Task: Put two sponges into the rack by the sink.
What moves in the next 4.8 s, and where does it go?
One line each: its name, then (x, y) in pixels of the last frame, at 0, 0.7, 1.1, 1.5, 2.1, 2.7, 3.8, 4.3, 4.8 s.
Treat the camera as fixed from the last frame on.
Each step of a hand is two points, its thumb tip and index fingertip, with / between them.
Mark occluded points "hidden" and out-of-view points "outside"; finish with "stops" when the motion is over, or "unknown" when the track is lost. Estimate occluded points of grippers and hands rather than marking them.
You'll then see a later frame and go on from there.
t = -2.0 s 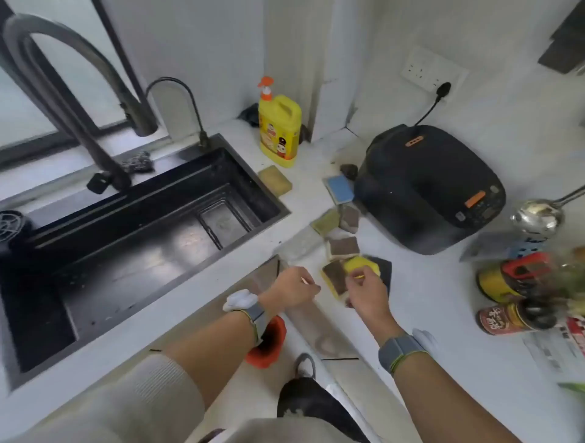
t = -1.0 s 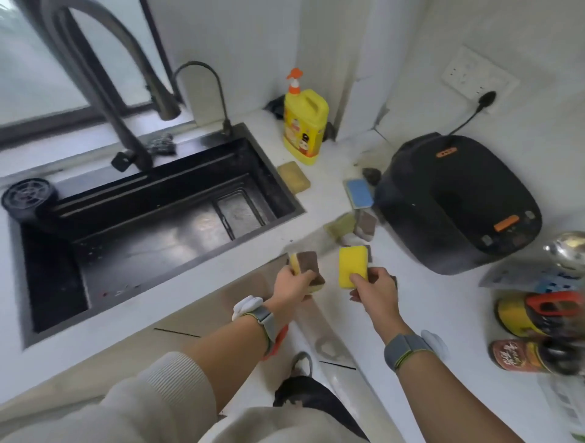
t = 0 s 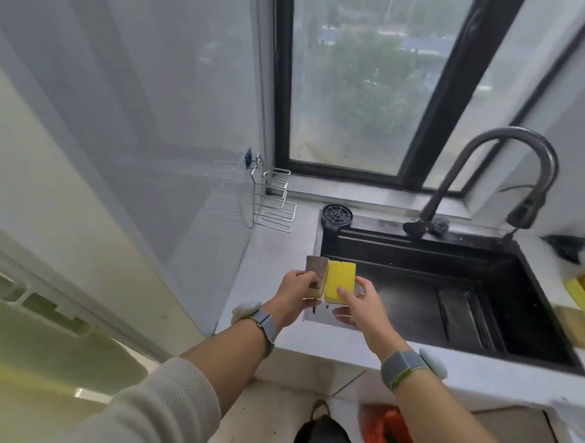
bright yellow sponge: (340, 281) (322, 230) (315, 222) (310, 217) (299, 216) (286, 216) (281, 214) stops
brown-topped yellow sponge: (315, 275) (303, 228) (295, 223) (288, 217) (274, 214) (268, 212) (264, 212) stops
left hand: (317, 280)/(317, 280) (306, 233)/(298, 234) (295, 229)/(287, 232) (287, 227)/(279, 228) (273, 225)/(268, 226) (263, 222)/(257, 224) (263, 228)/(260, 227) (314, 224)/(311, 218) (402, 285)/(403, 279)
right hand: (340, 286)/(350, 276) (323, 233)/(331, 227) (315, 224)/(324, 221) (313, 220)/(316, 216) (302, 219)/(307, 214) (295, 219)/(290, 216) (297, 226)/(295, 219) (326, 226)/(323, 218) (416, 296)/(416, 287)

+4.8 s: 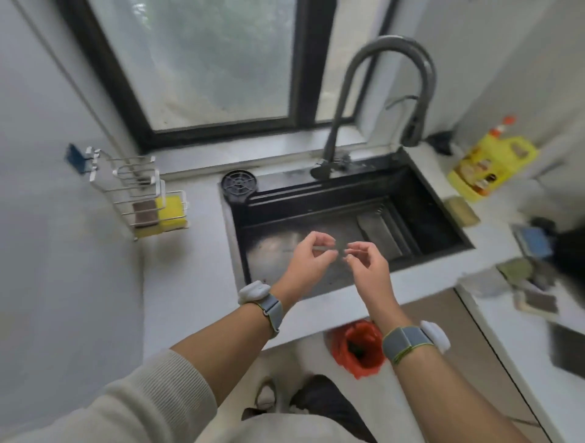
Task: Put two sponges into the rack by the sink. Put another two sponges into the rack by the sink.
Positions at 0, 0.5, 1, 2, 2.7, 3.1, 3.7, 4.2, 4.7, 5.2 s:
brown-topped white sponge: (537, 302) (537, 302) (537, 302) (515, 288) (298, 251) (212, 243) (189, 204) (182, 207) (155, 211) (151, 210)
dark green scouring sponge: (568, 350) (568, 350) (576, 351) (545, 311) (329, 249) (249, 235) (218, 196) (207, 194) (192, 197) (177, 199)
left hand: (334, 253)/(333, 245) (486, 331)/(489, 324) (552, 332)/(543, 322) (529, 297)/(515, 288) (301, 254)/(291, 253) (210, 245)/(201, 248) (188, 205)/(182, 212) (182, 214)/(181, 216) (162, 216)/(158, 219) (151, 215)/(149, 222)
right hand: (350, 258)/(347, 248) (499, 339)/(505, 331) outside (571, 313)/(573, 320) (338, 255)/(342, 241) (253, 236)/(257, 225) (223, 196)/(226, 186) (212, 193)/(215, 182) (200, 197)/(203, 185) (183, 196)/(188, 190)

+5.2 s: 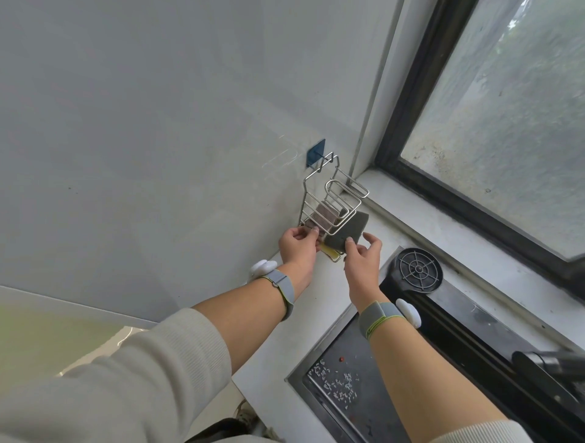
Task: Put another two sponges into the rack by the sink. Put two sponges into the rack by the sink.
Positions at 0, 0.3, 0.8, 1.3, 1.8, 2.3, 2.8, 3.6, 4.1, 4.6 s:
dark green scouring sponge: (347, 231) (342, 232) (341, 231) (340, 232) (335, 235) stops
left hand: (315, 228)/(309, 230) (315, 227)/(310, 228) (314, 227)/(302, 224) (310, 232)/(310, 235) (343, 289)/(344, 279) (390, 415)/(401, 406) outside outside outside outside
right hand: (351, 238)/(362, 234) (347, 238)/(354, 236) (347, 240)/(355, 236) (354, 247)/(358, 241) (355, 296)/(358, 288) outside/(413, 435) outside outside outside outside

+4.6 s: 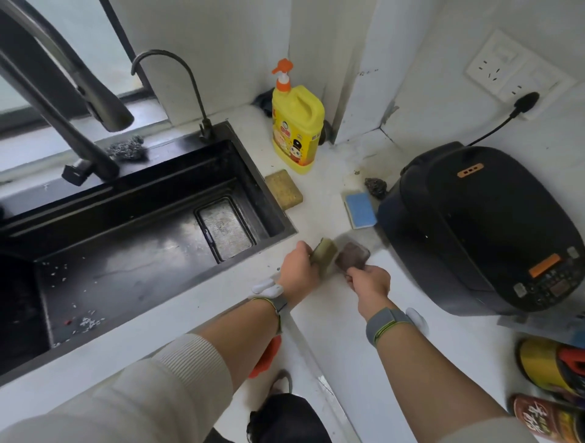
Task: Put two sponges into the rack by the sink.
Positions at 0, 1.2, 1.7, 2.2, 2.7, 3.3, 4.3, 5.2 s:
olive green sponge: (323, 253) outside outside outside outside outside outside outside
worn gray-brown sponge: (352, 257) outside outside outside outside outside outside outside
left hand: (310, 264)/(309, 258) outside outside outside outside outside outside outside
right hand: (347, 276)/(348, 276) outside outside outside outside outside outside outside

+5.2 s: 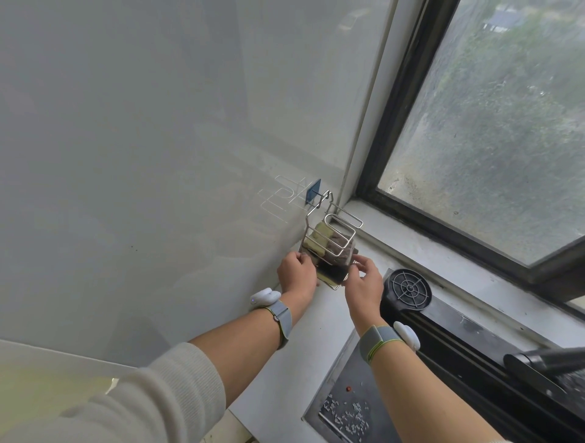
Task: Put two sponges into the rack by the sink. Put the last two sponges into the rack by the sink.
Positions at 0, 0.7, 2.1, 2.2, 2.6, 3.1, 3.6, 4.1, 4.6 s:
left hand: (301, 254)/(308, 264) (342, 299)/(343, 300) outside outside outside outside outside outside outside
right hand: (352, 266)/(348, 254) (361, 308)/(360, 302) outside outside outside outside outside outside outside

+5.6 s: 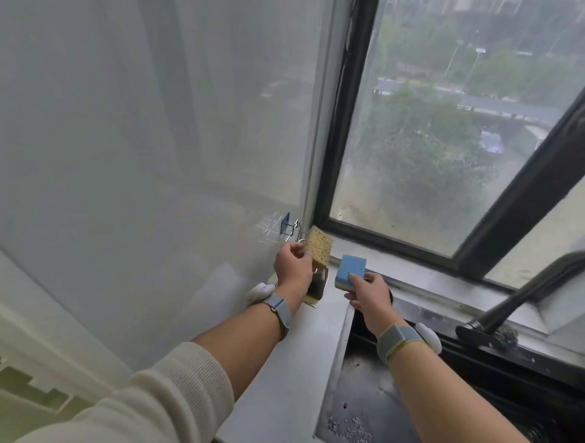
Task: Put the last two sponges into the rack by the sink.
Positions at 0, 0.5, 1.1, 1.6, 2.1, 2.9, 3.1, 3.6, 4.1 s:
tan porous sponge: (318, 247) (311, 244) (309, 246) stops
blue sponge: (351, 272) (336, 259) (330, 257) (329, 257) (328, 256) (319, 255) stops
left hand: (309, 250)/(304, 246) (297, 247)/(293, 246) (281, 256)/(283, 256) (290, 267)/(292, 269) (295, 270)/(297, 273) (292, 273)/(294, 271) (291, 273)/(294, 272) (297, 271)/(301, 274) (291, 269)/(295, 272)
right hand: (352, 274)/(362, 273) (337, 262)/(346, 261) (333, 263)/(338, 259) (328, 266)/(327, 263) (320, 271)/(321, 259) (318, 271)/(318, 266) (317, 270)/(317, 266) (319, 270)/(320, 267) (320, 276)/(324, 264)

